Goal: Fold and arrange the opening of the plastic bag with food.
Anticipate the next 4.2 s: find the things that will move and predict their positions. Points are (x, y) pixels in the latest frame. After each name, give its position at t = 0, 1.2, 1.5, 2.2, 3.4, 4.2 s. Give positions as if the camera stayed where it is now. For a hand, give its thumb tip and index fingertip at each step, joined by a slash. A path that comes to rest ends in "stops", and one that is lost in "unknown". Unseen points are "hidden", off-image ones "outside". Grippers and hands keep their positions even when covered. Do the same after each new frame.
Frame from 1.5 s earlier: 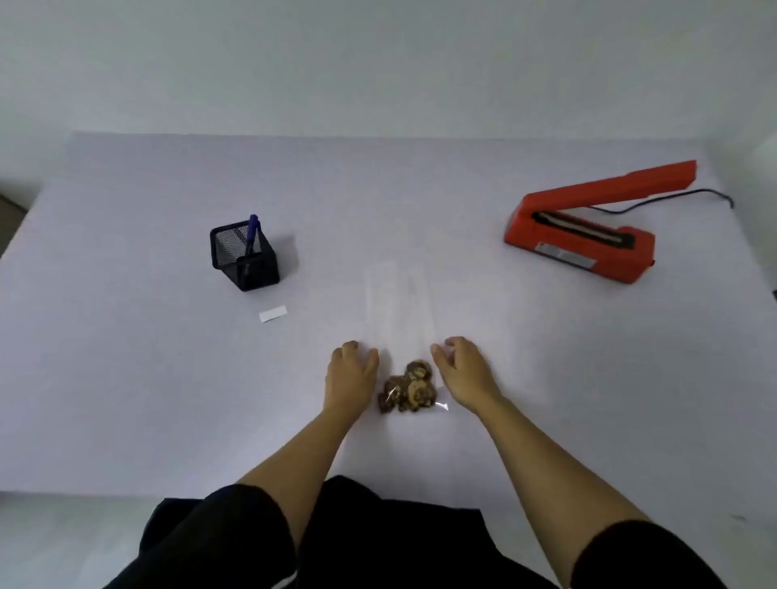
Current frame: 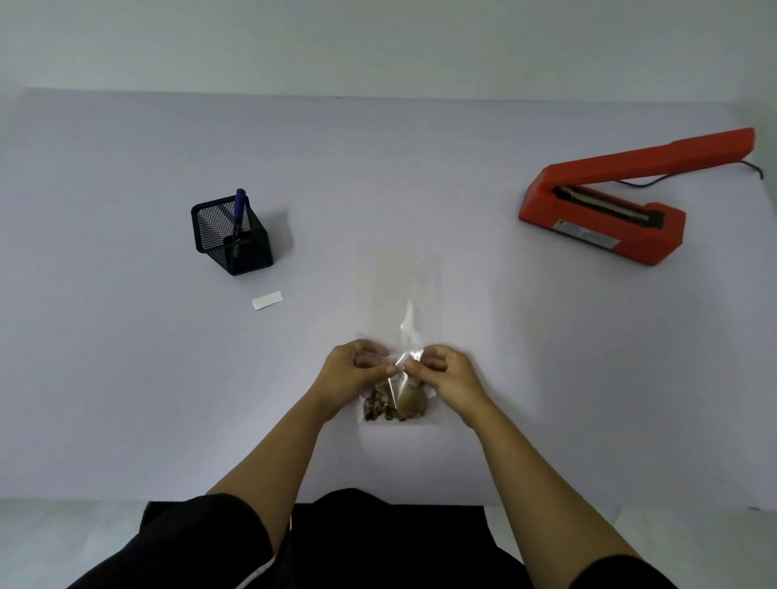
left hand: (396, 371)/(390, 356) (386, 381)/(388, 370) (382, 379)/(384, 372) (368, 379)/(370, 377) (366, 387)/(373, 359) (369, 375)/(373, 370)

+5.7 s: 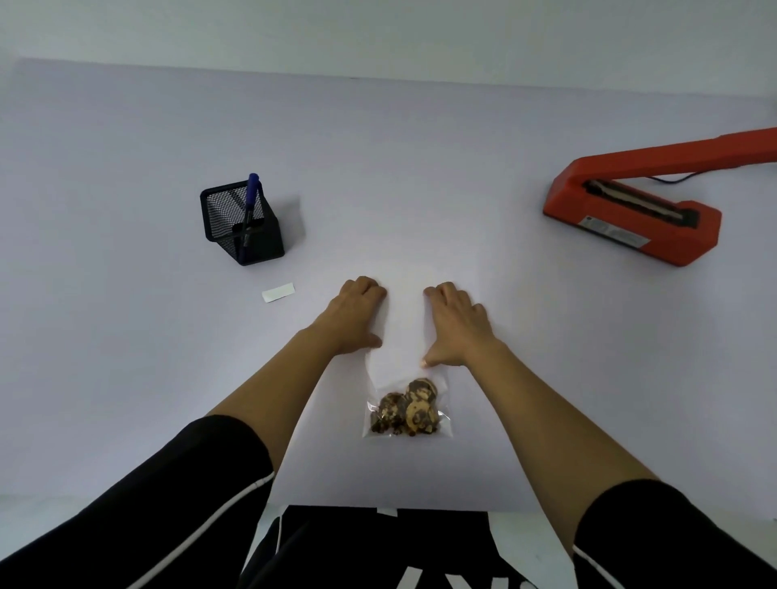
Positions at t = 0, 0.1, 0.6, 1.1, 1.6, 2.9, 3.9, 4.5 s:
left hand: (383, 341)/(383, 287) (383, 342)/(382, 282) (379, 340)/(378, 290) (382, 367)/(383, 348) (389, 364)/(397, 316) (374, 329)/(384, 317) (384, 366)/(395, 319) (382, 337)/(390, 288)
right hand: (424, 361)/(430, 293) (424, 362)/(432, 287) (422, 362)/(434, 289) (425, 361)/(411, 360) (421, 359)/(413, 322) (421, 359)/(430, 282) (424, 356)/(407, 324) (419, 360)/(418, 286)

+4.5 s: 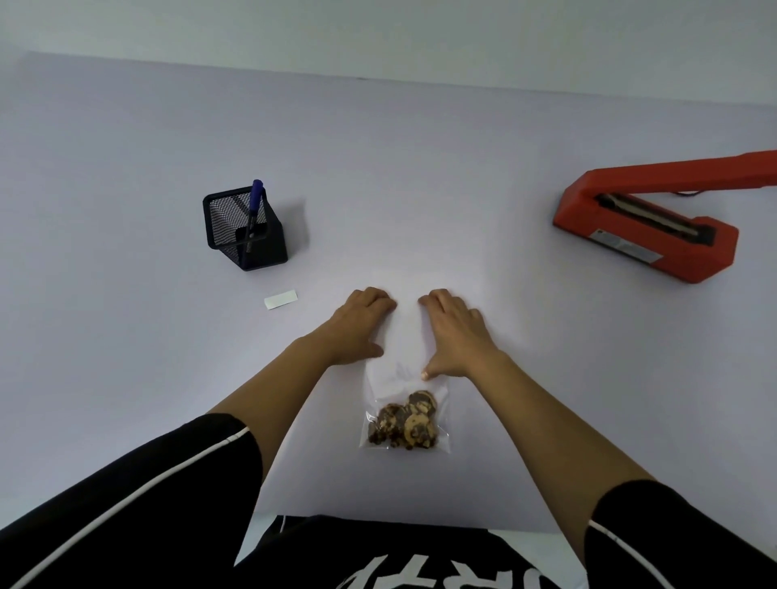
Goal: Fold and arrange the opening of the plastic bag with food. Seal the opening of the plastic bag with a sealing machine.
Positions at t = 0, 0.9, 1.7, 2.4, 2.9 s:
red heat sealing machine: (648, 223) (648, 223) (660, 222) (627, 265) (635, 263)
left hand: (384, 348)/(394, 298) (388, 313)/(393, 270) (589, 234)/(580, 197) (548, 261)/(538, 216) (605, 224)/(600, 195)
right hand: (421, 373)/(423, 297) (426, 336)/(447, 274) (670, 287)/(715, 255) (641, 334)/(694, 302) (636, 328)/(698, 289)

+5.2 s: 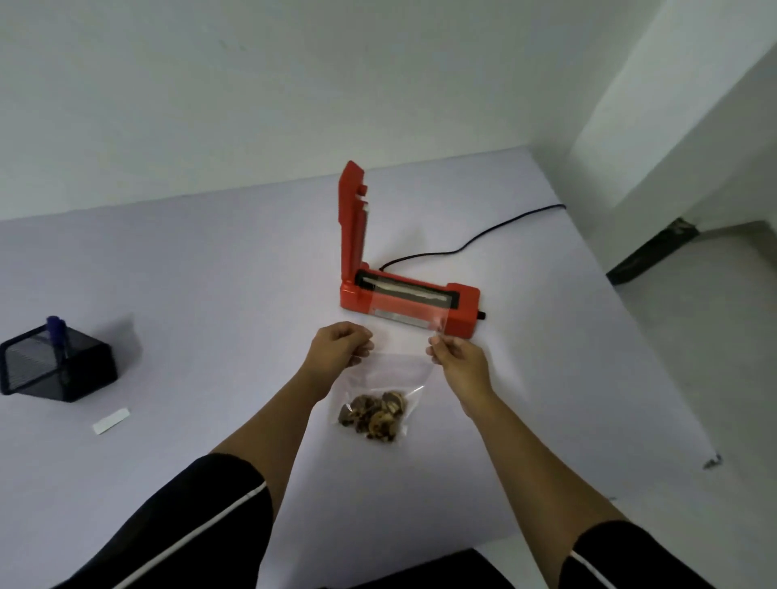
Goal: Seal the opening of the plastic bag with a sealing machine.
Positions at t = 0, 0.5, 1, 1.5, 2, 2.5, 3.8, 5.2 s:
left hand: (367, 335)/(372, 339) (361, 334)/(367, 341) (367, 326)/(369, 338) (369, 326)/(371, 338) (369, 327)/(371, 340) (370, 326)/(371, 339) (369, 325)/(370, 338) (382, 378)/(380, 388)
right hand: (435, 337)/(431, 343) (432, 333)/(428, 337) (430, 333)/(427, 336) (432, 333)/(428, 337) (438, 327)/(436, 342) (413, 184)/(407, 143) (451, 288)/(452, 261) (454, 278)/(463, 255)

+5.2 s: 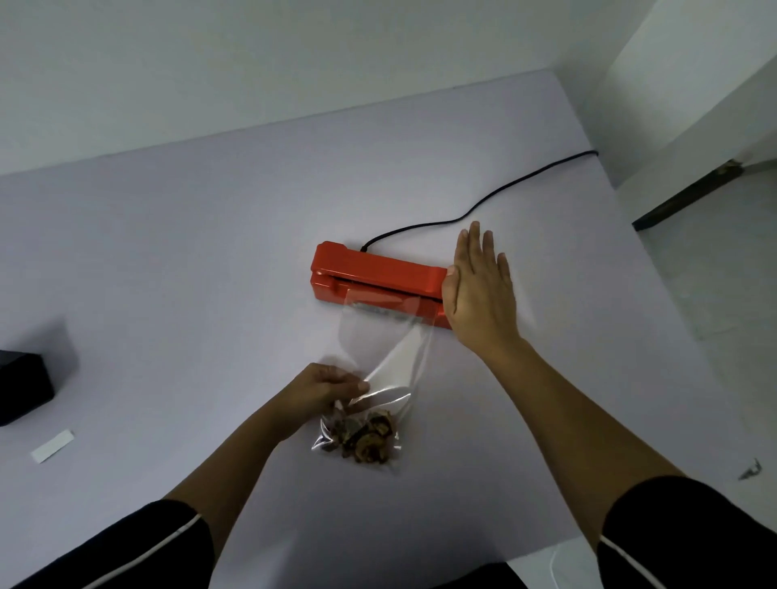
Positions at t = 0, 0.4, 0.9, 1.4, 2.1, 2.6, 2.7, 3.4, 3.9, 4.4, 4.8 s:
clear plastic bag with dried food: (375, 391) (377, 389) (376, 388) (376, 388) (377, 389) (376, 388) (375, 387) (391, 374) (395, 371) stops
left hand: (367, 388)/(366, 400) (369, 388)/(371, 398) (370, 388)/(371, 399) (369, 389)/(373, 398) (369, 388)/(368, 396) (367, 388)/(369, 389) (367, 386)/(369, 387) (356, 283)/(355, 288) (361, 279)/(361, 289) (369, 293)/(371, 304) (373, 285)/(365, 285)
right hand: (455, 267)/(467, 231) (455, 266)/(469, 231) (456, 267)/(469, 231) (456, 267)/(468, 231) (434, 278)/(460, 213) (289, 194)/(316, 105) (264, 154)/(284, 88) (448, 324)/(466, 257) stops

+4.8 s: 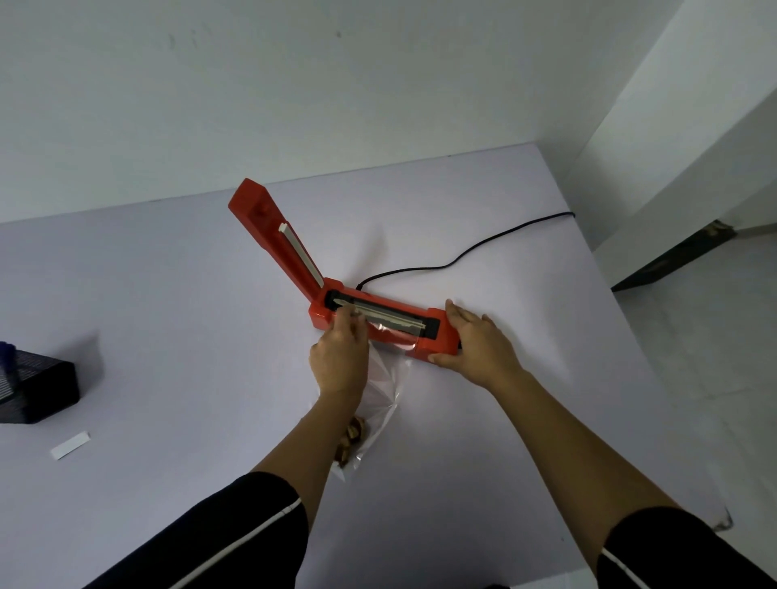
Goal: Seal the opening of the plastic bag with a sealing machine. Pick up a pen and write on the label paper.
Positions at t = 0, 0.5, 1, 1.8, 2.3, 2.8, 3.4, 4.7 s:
clear plastic bag with dried food: (378, 396) (378, 397) (365, 400) (379, 394) (333, 390) (246, 463) (239, 476) (87, 528)
left hand: (361, 318)/(354, 318) (371, 330)/(371, 338) (364, 337)/(363, 344) (372, 342)/(374, 349) (312, 360)/(320, 366) (226, 396)/(231, 406) (215, 407)/(222, 403) outside
right hand: (425, 353)/(449, 295) (425, 353)/(449, 295) (425, 354)/(449, 296) (426, 354)/(449, 296) (419, 381)/(429, 334) (276, 484)/(279, 478) (261, 492)/(283, 470) outside/(10, 330)

